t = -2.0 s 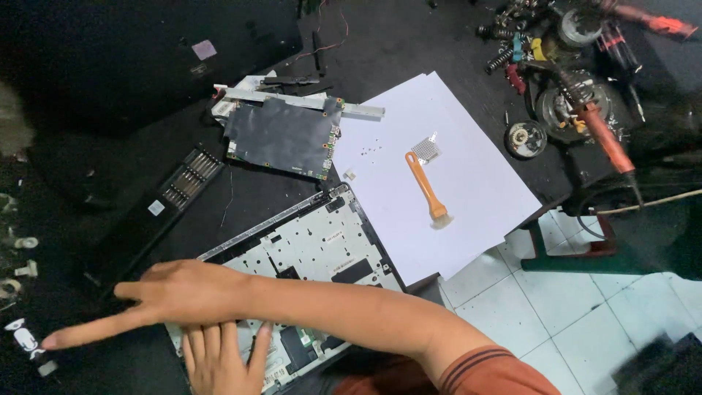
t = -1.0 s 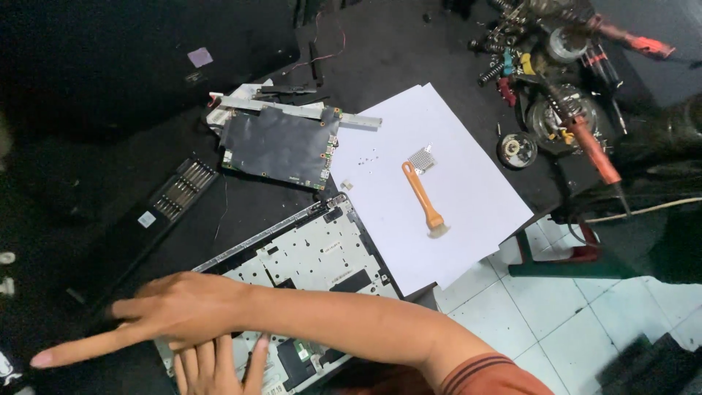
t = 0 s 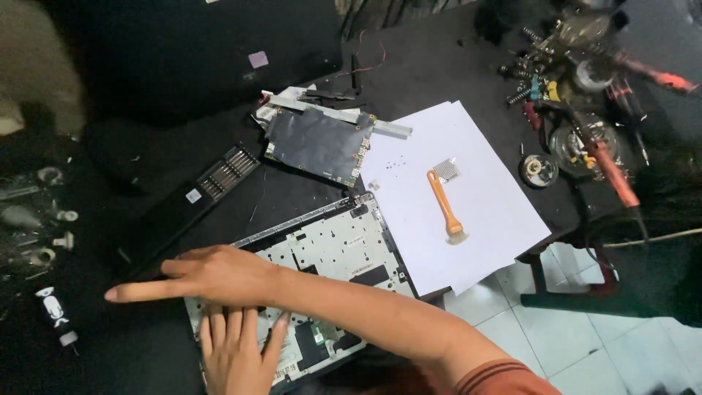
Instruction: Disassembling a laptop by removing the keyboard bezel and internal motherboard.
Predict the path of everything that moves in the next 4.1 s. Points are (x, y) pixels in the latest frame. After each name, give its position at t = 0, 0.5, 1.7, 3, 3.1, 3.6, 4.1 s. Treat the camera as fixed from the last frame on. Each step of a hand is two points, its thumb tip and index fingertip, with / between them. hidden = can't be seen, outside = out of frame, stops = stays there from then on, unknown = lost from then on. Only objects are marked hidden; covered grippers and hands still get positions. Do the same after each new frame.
laptop motherboard (green, black film on one side): (317, 145) (317, 145) (323, 150) (325, 170) (330, 179) (339, 209) (344, 255)
slim black precision screwdriver: hidden (294, 190) (434, 312) hidden hidden hidden hidden
left hand: (282, 321)/(255, 310) (293, 323)/(253, 281) (294, 182)/(325, 118) (296, 198)/(306, 131) (303, 213)/(310, 145) (321, 220)/(314, 197) (312, 282)/(332, 275)
right hand: (183, 279)/(125, 288) (293, 197)/(297, 160) (444, 331)/(422, 326) stops

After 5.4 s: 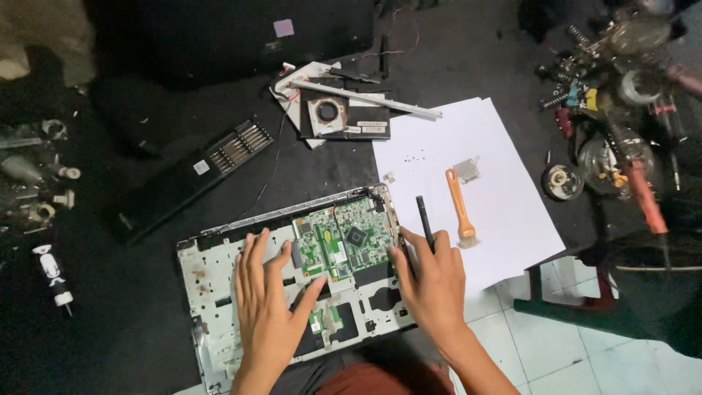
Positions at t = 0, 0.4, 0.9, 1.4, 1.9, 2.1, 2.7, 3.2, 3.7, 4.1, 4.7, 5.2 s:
slim black precision screwdriver: (424, 223) (420, 185) (397, 173) (381, 188) (385, 192) (386, 193) (371, 195) (386, 194) (373, 198) (370, 201) (382, 197) (368, 197)
left hand: (321, 281)/(291, 245) (301, 270)/(290, 238) (358, 191)/(361, 185) (356, 187)/(357, 189) (357, 190)/(360, 189) (359, 189)/(362, 185) (361, 191)/(372, 179) (361, 188)/(374, 180) (357, 188)/(356, 189) (352, 187)/(357, 187) (362, 191)/(361, 185) (360, 187)/(362, 181)
right hand: (395, 252)/(402, 231) (390, 210)/(394, 193) (375, 200)/(376, 196) (379, 208)/(373, 204) (386, 209)/(374, 202) (385, 210)/(374, 202) (393, 217)/(374, 206) (390, 216)/(375, 201) (392, 220)/(375, 208) (389, 223)/(375, 213) (391, 218)/(374, 203) (393, 222)/(372, 210)

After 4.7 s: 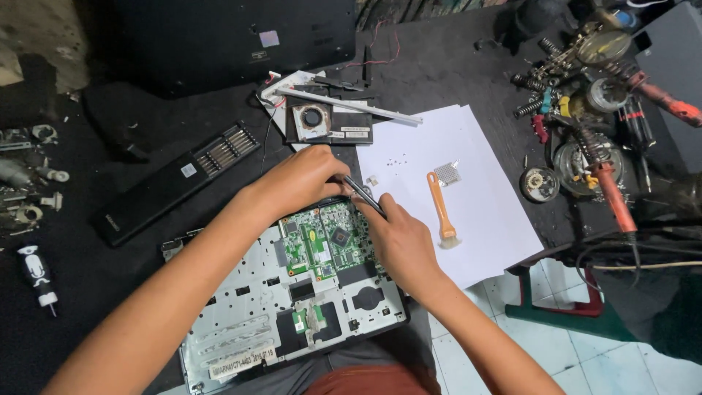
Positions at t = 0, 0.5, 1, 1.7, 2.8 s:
slim black precision screwdriver: (365, 197) (353, 198) (384, 196) (407, 194) (407, 194)
right hand: (374, 218)/(357, 204) (377, 222)/(357, 212) (380, 224)/(368, 204) (391, 216)/(385, 193) (392, 216)/(386, 192)

